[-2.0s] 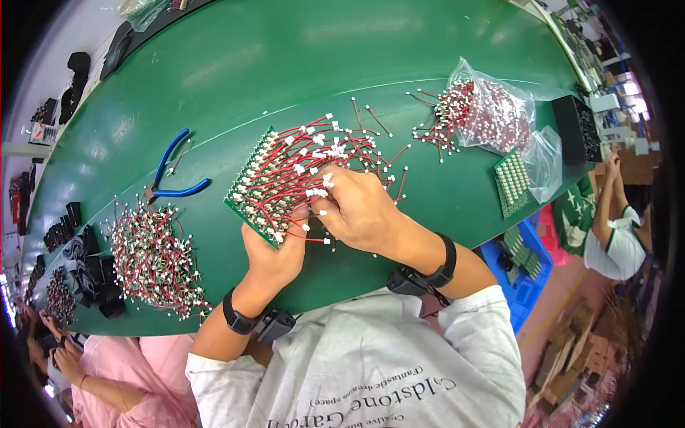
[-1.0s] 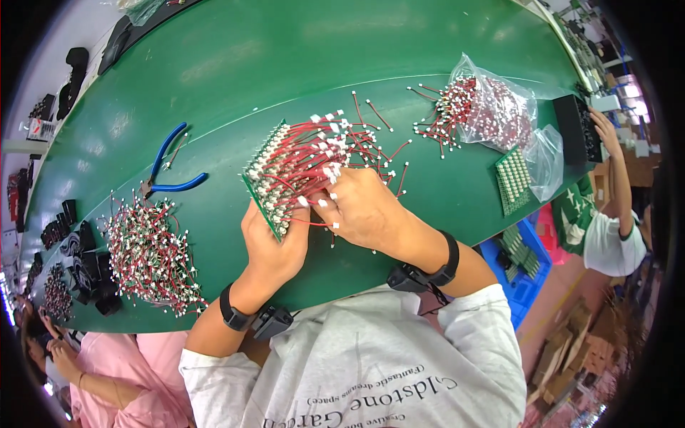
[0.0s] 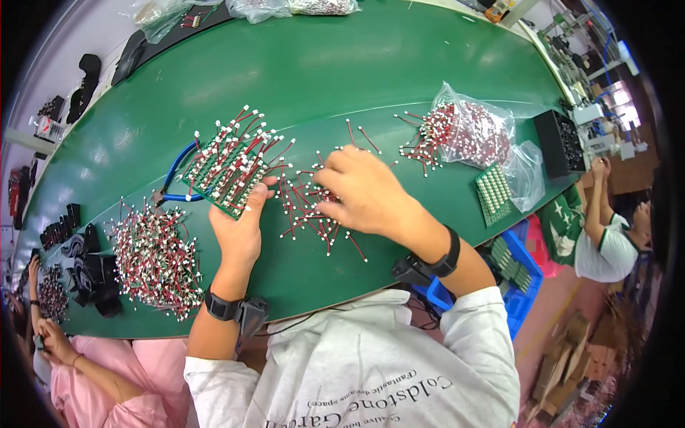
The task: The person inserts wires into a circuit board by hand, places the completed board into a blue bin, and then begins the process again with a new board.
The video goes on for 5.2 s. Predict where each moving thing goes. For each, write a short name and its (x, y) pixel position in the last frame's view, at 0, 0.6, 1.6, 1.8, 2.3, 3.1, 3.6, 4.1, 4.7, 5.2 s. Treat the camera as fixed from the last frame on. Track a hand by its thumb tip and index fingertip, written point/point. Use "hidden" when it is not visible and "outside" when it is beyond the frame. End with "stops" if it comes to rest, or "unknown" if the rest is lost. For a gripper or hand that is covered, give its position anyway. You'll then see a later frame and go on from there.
green circuit board with red wires: (227, 174) (220, 175) (242, 176) (247, 180) (261, 182) (264, 191) (264, 185) (264, 186) (264, 184) (243, 177)
red wire with white connectors: hidden (292, 192) (306, 170) (310, 178) (301, 184) hidden hidden hidden hidden hidden
left hand: (260, 184)/(256, 170) (241, 187)/(242, 177) (267, 189)/(265, 173) (272, 191)/(271, 174) (290, 201)/(276, 182) (290, 205)/(288, 190) (285, 201)/(278, 184) (284, 206)/(276, 184) (280, 206)/(274, 184) (262, 187)/(251, 173)
right hand: (325, 203)/(321, 183) (303, 194)/(309, 183) (314, 171)/(306, 180) (314, 178)/(303, 183) (305, 193)/(305, 188) (304, 203)/(306, 190) (302, 197)/(300, 189) (302, 199)/(294, 190) (304, 192)/(295, 185) (306, 188)/(293, 184)

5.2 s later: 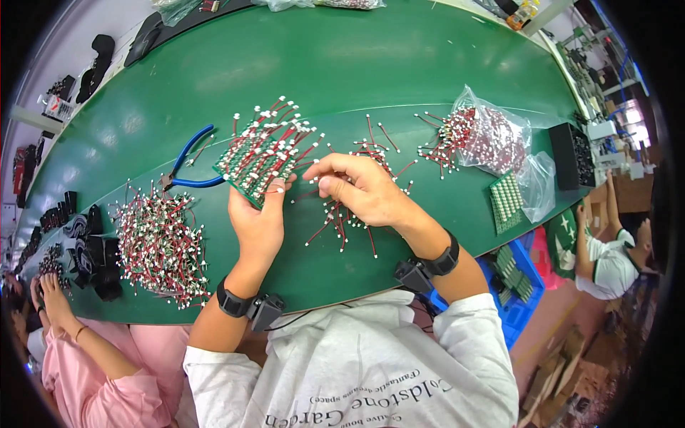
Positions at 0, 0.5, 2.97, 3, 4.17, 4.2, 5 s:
green circuit board with red wires: (257, 166) (272, 172) (279, 175) (278, 175) (276, 170) (275, 169) (227, 159)
left hand: (277, 177)/(266, 162) (294, 185)/(279, 166) (300, 192)/(291, 174) (300, 192)/(292, 175) (296, 190)/(288, 174) (295, 188)/(287, 173) (252, 167)/(245, 156)
right hand: (322, 181)/(309, 176) (315, 186)/(310, 181) (315, 207)/(314, 203) (314, 207)/(314, 203) (315, 194)/(313, 188) (314, 191)/(312, 185) (323, 179)/(313, 178)

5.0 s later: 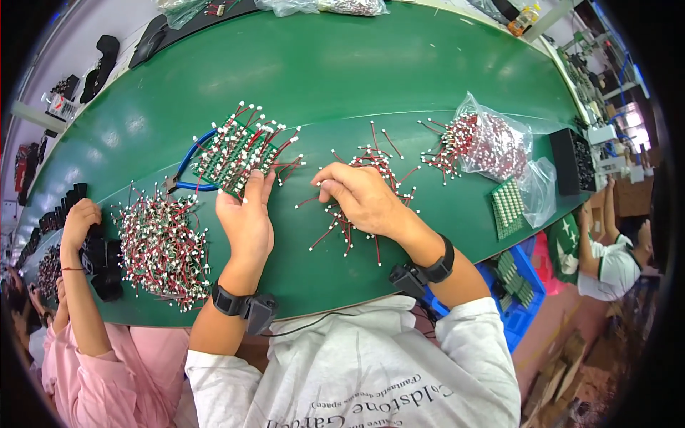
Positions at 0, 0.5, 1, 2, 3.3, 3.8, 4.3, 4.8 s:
green circuit board with red wires: (232, 163) (285, 164) (287, 165) (278, 163) (296, 165) (295, 165) (298, 173) (274, 156)
left hand: (257, 171)/(251, 160) (300, 190)/(292, 169) (308, 193)/(297, 167) (299, 187)/(288, 166) (308, 192)/(302, 180) (305, 202)/(294, 187) (306, 206)/(296, 191) (279, 187)/(263, 172)
right hand: (328, 185)/(318, 183) (319, 187)/(318, 183) (322, 180)/(326, 176) (328, 186)/(324, 180) (322, 190)/(329, 189) (324, 195)/(324, 189) (323, 203)/(324, 199) (392, 135)/(397, 128)

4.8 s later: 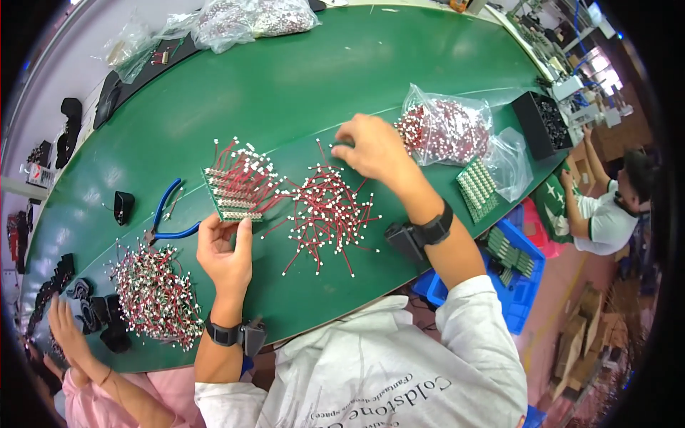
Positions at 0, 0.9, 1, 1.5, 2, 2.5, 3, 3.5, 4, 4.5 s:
green circuit board with red wires: (233, 194) (257, 198) (255, 199) (256, 201) (257, 204) (265, 211) (266, 214) (244, 201) (249, 197) (263, 200)
red wire with white connectors: (336, 147) (280, 219) (279, 220) (278, 220) (284, 209) (295, 207) (295, 213) hidden hidden hidden
red wire with white connectors: (322, 153) (322, 153) (322, 153) (322, 153) (322, 153) (322, 153) (322, 153) (316, 145) (308, 178) (286, 218)
left hand: (243, 221)/(226, 211) (272, 233)/(255, 216) (272, 234)/(255, 217) (273, 233)/(257, 222) (276, 234)/(261, 223) (275, 239)/(266, 228) (277, 241)/(271, 229) (260, 229)/(243, 213) (265, 228)/(247, 212) (275, 235)/(258, 217)
right hand: (341, 146)/(345, 138) (283, 220)/(283, 213) (282, 221)/(283, 214) (282, 223)/(284, 218) (286, 227)/(285, 221) (295, 233)/(294, 226) (291, 237)/(290, 228) (317, 144)/(323, 137) (310, 181)/(305, 181) (290, 223)/(283, 212)

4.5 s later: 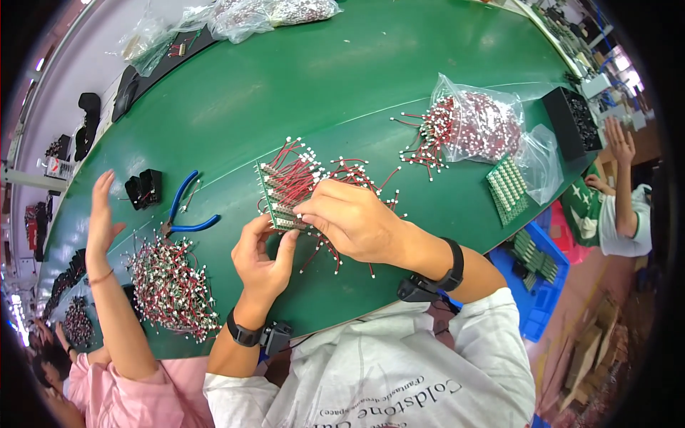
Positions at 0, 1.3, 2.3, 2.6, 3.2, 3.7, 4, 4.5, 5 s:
green circuit board with red wires: (279, 196) (280, 201) (289, 201) (281, 202) (273, 195) (274, 194) (270, 195) (273, 195) (230, 189)
red wire with white connectors: hidden hidden hidden hidden (388, 121) (393, 121) (376, 115) (357, 137) (320, 187)
left hand: (292, 232)/(274, 213) (295, 237)/(282, 222) (300, 238)/(289, 226) (292, 238)/(286, 228) (282, 226)/(272, 216) (283, 225)/(271, 214) (281, 226)/(268, 215) (285, 227)/(270, 216) (251, 217)/(233, 209)
right hand: (307, 221)/(298, 210) (311, 229)/(309, 222) (311, 231)/(308, 224) (302, 234)/(303, 227) (391, 117)/(393, 113) (396, 118)/(398, 116) (381, 117)/(380, 113) (364, 140)/(353, 137) (337, 186)/(326, 179)

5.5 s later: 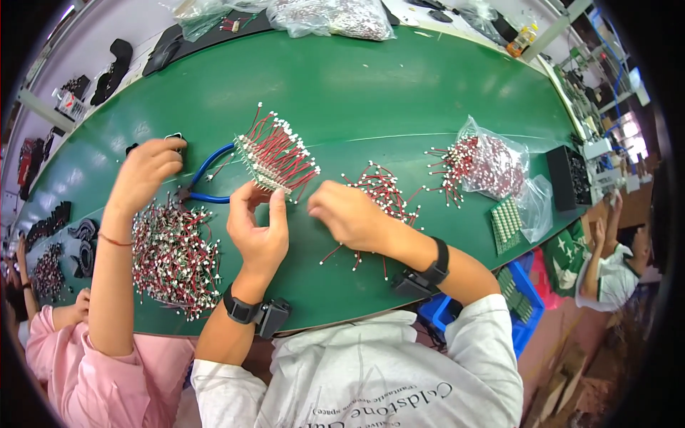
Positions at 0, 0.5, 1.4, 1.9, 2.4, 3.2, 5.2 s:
green circuit board with red wires: (263, 165) (302, 179) (310, 186) (311, 188) (314, 190) (318, 189) (313, 192)
left hand: (279, 191)/(261, 181) (312, 214)/(300, 203) (318, 224)/(311, 212) (319, 226)/(312, 212) (321, 227)/(314, 213) (322, 227)/(316, 207) (316, 226)/(309, 209)
right hand: (318, 211)/(317, 206) (335, 215)/(329, 200) (338, 219)/(338, 212) (337, 221)/(341, 214) (339, 223)/(341, 215) (335, 218)/(340, 210) (334, 215)/(335, 209)

